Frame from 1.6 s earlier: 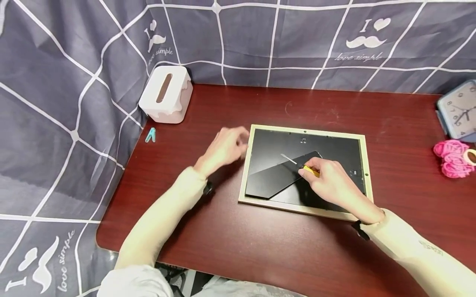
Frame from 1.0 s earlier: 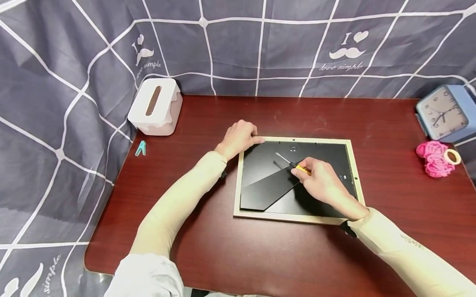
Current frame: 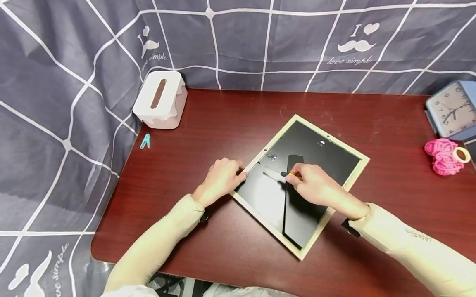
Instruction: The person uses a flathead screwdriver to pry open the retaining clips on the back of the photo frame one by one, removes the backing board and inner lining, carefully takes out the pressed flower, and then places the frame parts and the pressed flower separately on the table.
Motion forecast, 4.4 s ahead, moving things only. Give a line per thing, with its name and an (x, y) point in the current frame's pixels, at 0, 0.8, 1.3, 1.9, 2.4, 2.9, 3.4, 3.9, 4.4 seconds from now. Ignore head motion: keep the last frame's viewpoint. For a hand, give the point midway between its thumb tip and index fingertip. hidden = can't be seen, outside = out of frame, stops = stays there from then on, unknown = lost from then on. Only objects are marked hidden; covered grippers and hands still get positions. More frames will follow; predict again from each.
left hand: (247, 174) (252, 179) stops

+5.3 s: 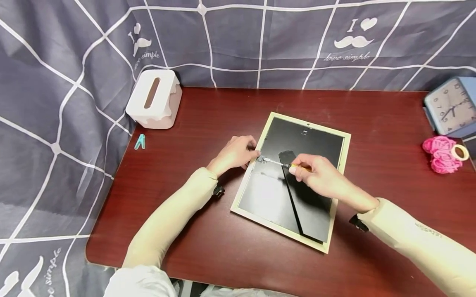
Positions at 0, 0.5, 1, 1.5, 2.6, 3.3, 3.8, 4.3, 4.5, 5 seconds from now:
cream photo frame with black backing: (295, 177) (294, 180) (288, 183) stops
yellow-handled flathead screwdriver: (290, 166) (288, 149) (275, 151) (272, 151) (270, 151) (270, 151) (269, 150) (270, 150) (270, 144) (271, 151)
left hand: (261, 152) (257, 157) (247, 166) stops
right hand: (293, 172) (292, 155) (278, 153) (277, 153) (274, 154) (274, 152) (274, 152) (274, 153) (270, 151) (276, 154)

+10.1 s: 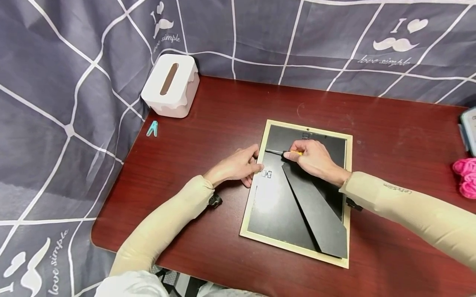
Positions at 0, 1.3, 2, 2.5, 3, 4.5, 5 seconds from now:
cream photo frame with black backing: (302, 187) (303, 189) (305, 192) (317, 189) (316, 179) stops
yellow-handled flathead screwdriver: (288, 153) (319, 163) (327, 162) (311, 165) (296, 160) (282, 155) (282, 155)
left hand: (262, 165) (286, 129) (264, 141) (251, 166) (254, 176) (261, 162) (261, 163)
right hand: (290, 157) (321, 171) (327, 167) (311, 168) (297, 165) (286, 158) (286, 158)

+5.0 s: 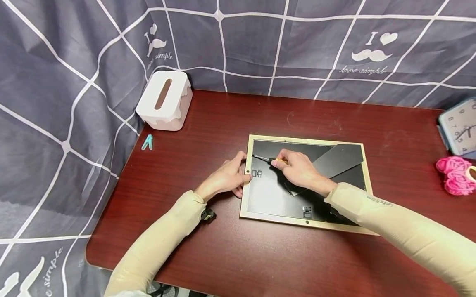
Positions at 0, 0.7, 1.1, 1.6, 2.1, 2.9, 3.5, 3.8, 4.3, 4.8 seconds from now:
yellow-handled flathead screwdriver: (274, 161) (272, 157) (273, 160) (272, 160) (272, 159) (266, 158) (271, 159) (272, 158) (293, 159) (352, 179)
left hand: (254, 169) (252, 168) (252, 168) (252, 167) (253, 168) (252, 167) (253, 167) (253, 167) (255, 132) (271, 139)
right hand: (278, 164) (274, 160) (278, 163) (278, 163) (277, 163) (270, 161) (277, 163) (276, 162) (296, 165) (346, 180)

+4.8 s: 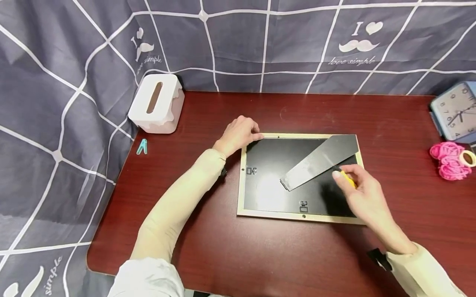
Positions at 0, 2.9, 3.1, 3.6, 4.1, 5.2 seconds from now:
cream photo frame with black backing: (301, 176) (276, 181) (274, 178) (272, 171) stops
yellow-handled flathead screwdriver: (341, 172) hidden (471, 225) stops
left hand: (264, 136) (228, 197) (229, 196) (230, 193) stops
right hand: (338, 174) (429, 198) (388, 195) (321, 198) (319, 196) (285, 180)

